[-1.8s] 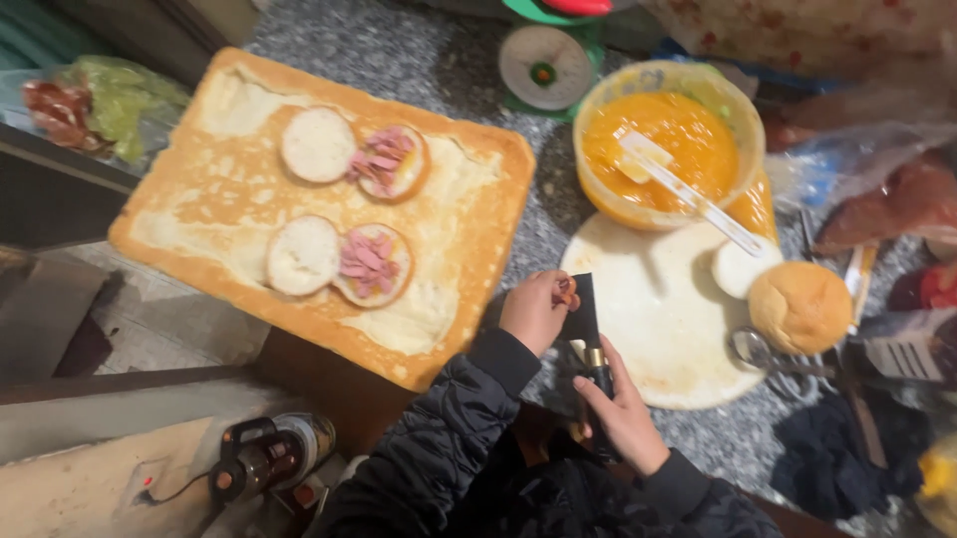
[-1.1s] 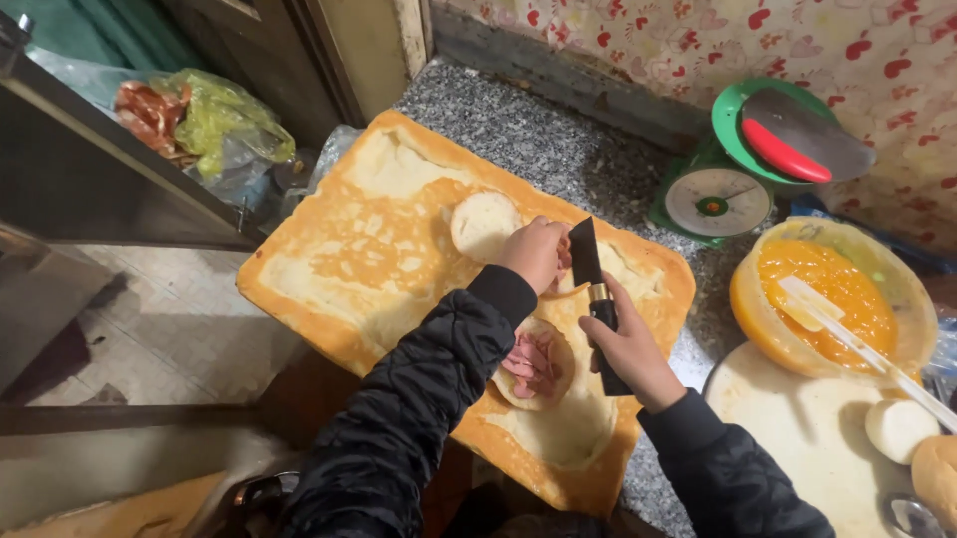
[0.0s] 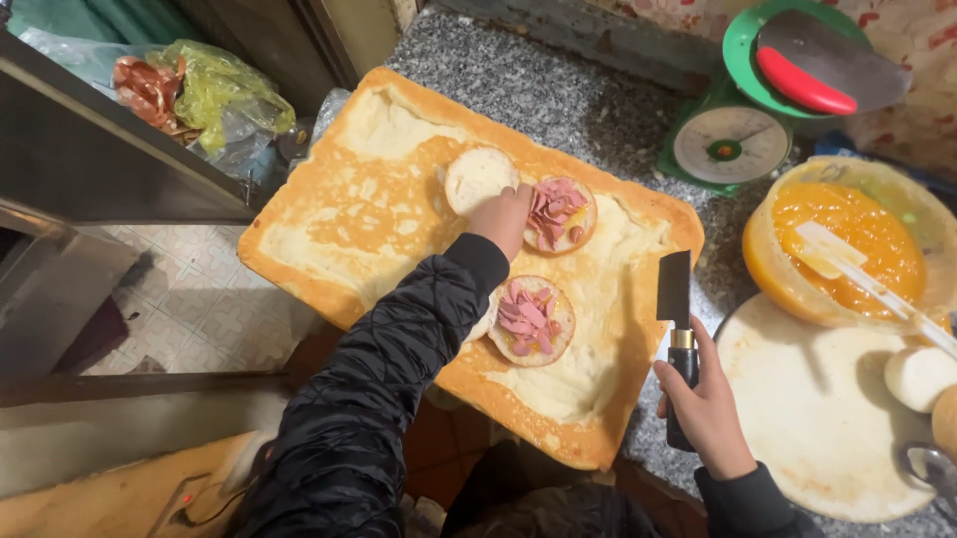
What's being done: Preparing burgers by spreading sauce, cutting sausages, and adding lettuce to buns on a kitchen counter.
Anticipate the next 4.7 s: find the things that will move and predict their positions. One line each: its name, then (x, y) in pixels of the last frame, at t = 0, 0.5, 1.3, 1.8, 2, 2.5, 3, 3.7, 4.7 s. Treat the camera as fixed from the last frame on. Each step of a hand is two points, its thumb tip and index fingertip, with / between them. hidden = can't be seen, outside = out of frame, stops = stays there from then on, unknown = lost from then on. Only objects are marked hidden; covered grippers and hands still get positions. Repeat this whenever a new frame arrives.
black-handled knife: (680, 338) (680, 352) (776, 407) stops
left hand: (508, 220)/(522, 201) (523, 210)/(531, 206) (590, 316)/(588, 301) (811, 472)/(803, 464) (835, 509)/(827, 500) (780, 502)/(773, 488) (731, 492)/(724, 479) (772, 499)/(760, 485) (796, 513)/(779, 504)
right hand: (659, 364)/(691, 314) (662, 376)/(690, 327) (787, 453)/(829, 411) (935, 514)/(936, 488) outside outside (946, 213)/(944, 214) outside outside

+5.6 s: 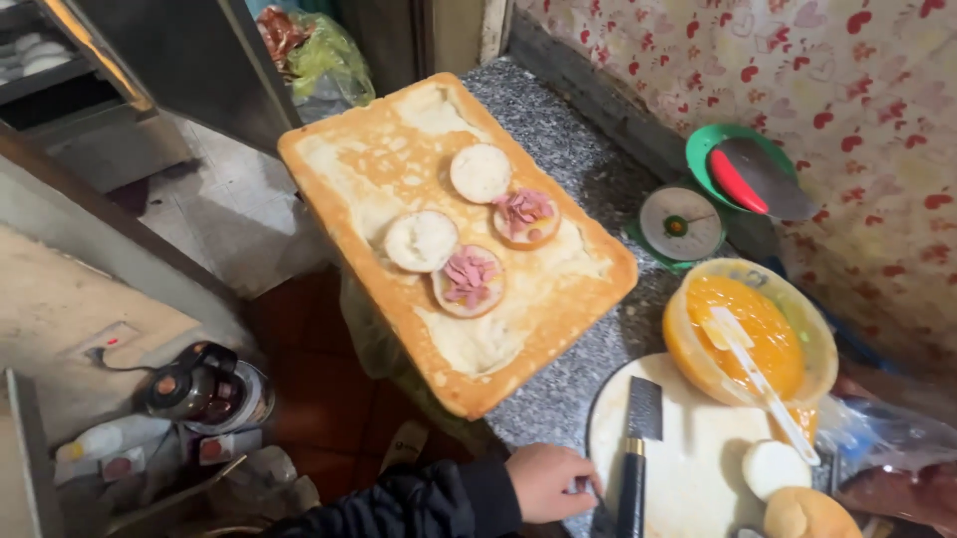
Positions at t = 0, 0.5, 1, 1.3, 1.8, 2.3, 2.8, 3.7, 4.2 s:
white mayonnaise squeeze bottle: hidden hidden (616, 189) (431, 108) (478, 194) (463, 187) (516, 196) (536, 98) (579, 104)
left hand: (597, 497)/(601, 494) (711, 266)/(677, 232) (419, 143)/(404, 57) (281, 108)/(233, 50) (291, 204)/(270, 159) (306, 229)/(300, 190) (323, 234)/(328, 203) (310, 244)/(319, 228) (318, 244)/(329, 231)

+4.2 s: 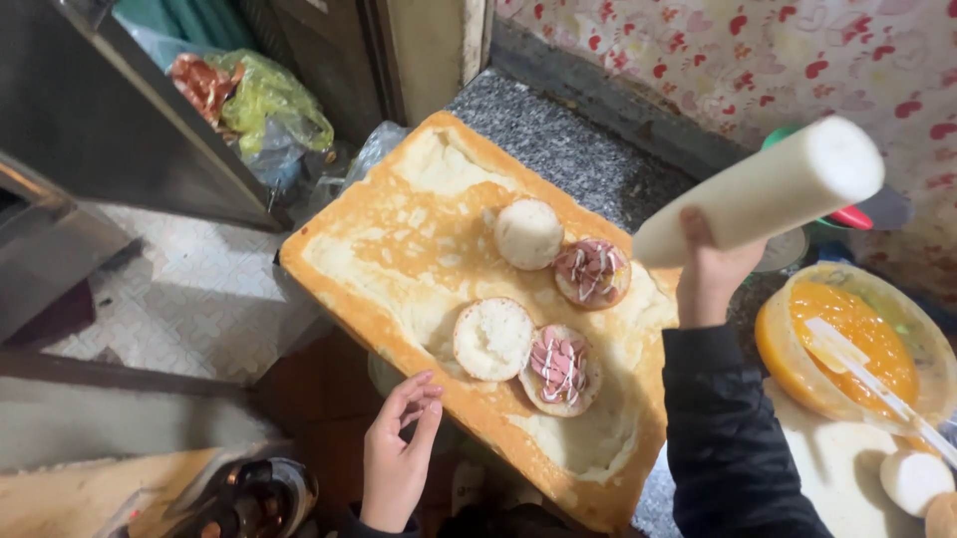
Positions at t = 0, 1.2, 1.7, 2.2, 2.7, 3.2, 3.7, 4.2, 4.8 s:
white mayonnaise squeeze bottle: (755, 197) outside outside stops
head of lettuce: hidden (931, 309) (931, 309) (931, 309) (931, 309) (931, 309) (921, 302) (941, 316) outside
left hand: (437, 404)/(436, 376) (801, 467)/(794, 436) (913, 492)/(910, 464) (918, 534)/(923, 512) (822, 521)/(826, 496) (724, 484)/(711, 456) (652, 480)/(642, 450) (704, 513)/(689, 481) (886, 529)/(837, 455)
right hand: (690, 211)/(737, 194) outside outside outside outside outside (916, 312)/(905, 297) (938, 329)/(925, 314) outside

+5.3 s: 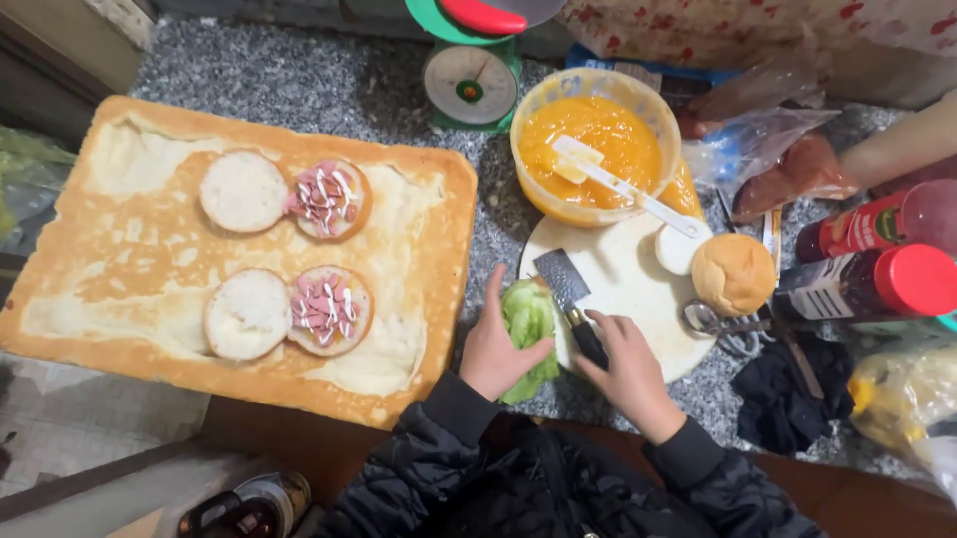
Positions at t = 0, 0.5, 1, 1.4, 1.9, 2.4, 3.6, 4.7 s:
black-handled knife: (574, 317) (641, 334) (623, 336) (622, 341) (676, 338) (658, 323) stops
head of lettuce: (528, 332) (571, 310) (567, 311) (562, 312) (560, 306) (546, 298) stops
green lettuce leaf: hidden hidden hidden hidden hidden (518, 267) (606, 329) (721, 419)
left hand: (554, 338)/(499, 258) (591, 348)/(559, 273) (572, 333)/(558, 281) (569, 329)/(554, 272) (568, 288)/(541, 239) (512, 246)/(511, 228) (619, 322)/(612, 278) (747, 404)/(759, 354)
right hand: (579, 356)/(587, 312) (626, 368)/(641, 353) (623, 369)/(640, 366) (612, 369)/(633, 369) (670, 381)/(697, 364) (606, 343)/(607, 325) (618, 305)/(632, 309) (772, 386)/(772, 402)

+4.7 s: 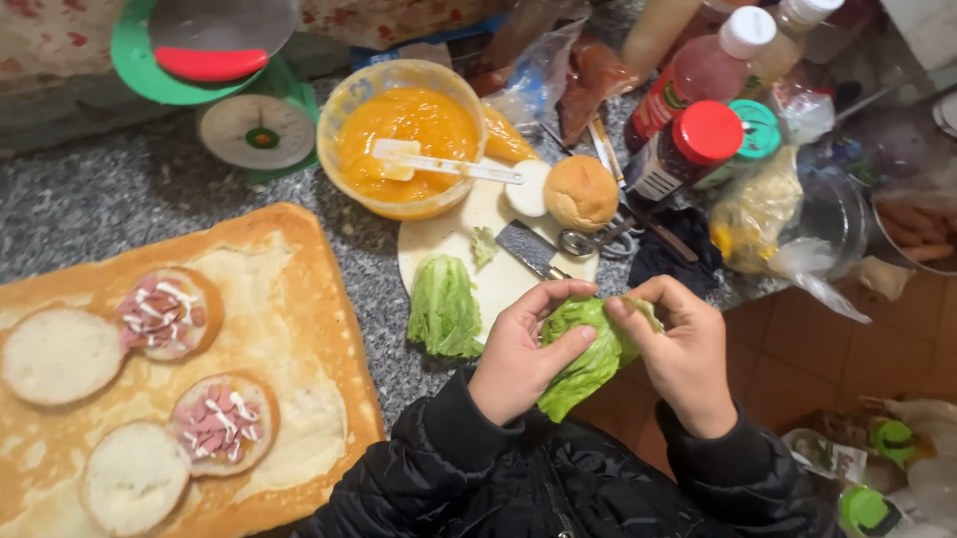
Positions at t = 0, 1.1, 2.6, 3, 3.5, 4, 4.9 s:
green lettuce leaf: (586, 351) (476, 312) (455, 322) (375, 356) (322, 405) (246, 485) outside
torn lettuce scrap: (640, 311) hidden hidden (587, 272) stops
left hand: (593, 330)/(587, 280) (444, 280)/(510, 247) (368, 330)/(443, 257) (321, 433)/(305, 380) (206, 535)/(210, 471) outside outside
right hand: (614, 300)/(621, 313) (613, 294)/(618, 283) (464, 346)/(470, 345) (364, 370)/(378, 369) (322, 426)/(333, 418) (230, 527)/(249, 518) outside

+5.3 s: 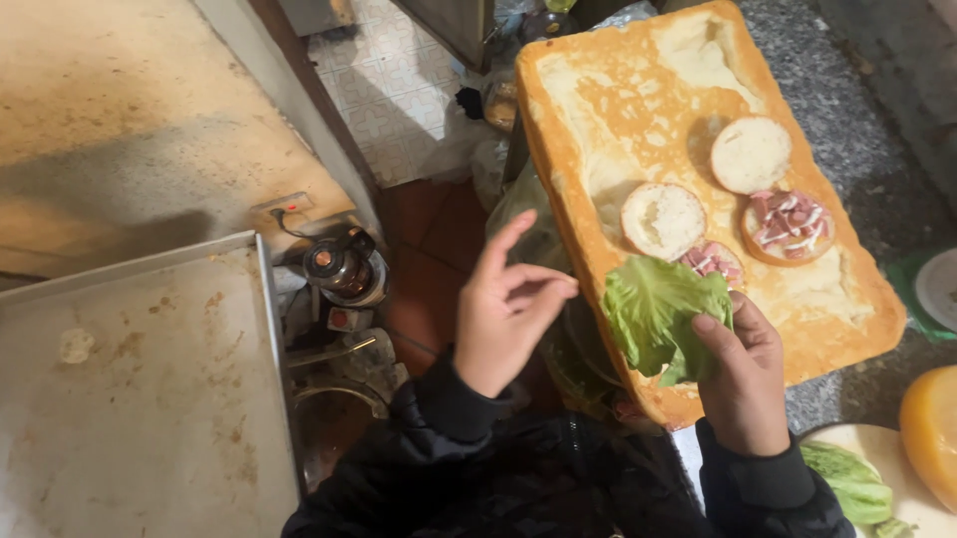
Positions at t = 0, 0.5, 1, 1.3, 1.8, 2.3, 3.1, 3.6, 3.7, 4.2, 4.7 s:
head of lettuce: (848, 481) (848, 481) (848, 481) (848, 481) (848, 481) (848, 481) (848, 481) (852, 502) (856, 505) (888, 507) outside
green lettuce leaf: (664, 314) (704, 343) (699, 290) (693, 288) (693, 288) (693, 286) (711, 286) stops
left hand: (565, 284)/(531, 217) (464, 282)/(459, 256) (516, 297)/(528, 286) (544, 289)/(540, 265) (700, 367)/(706, 344) (655, 388)/(662, 371) (811, 475)/(806, 469) (876, 504)/(900, 459) (870, 501)/(896, 457) (875, 499)/(910, 467) outside
right hand: (700, 321)/(700, 306) (742, 327)/(739, 309) (740, 307)/(727, 303) (747, 364)/(754, 349) (754, 346)/(760, 333) (756, 287)/(764, 281) outside (877, 523)/(872, 533) (877, 537)/outside outside outside

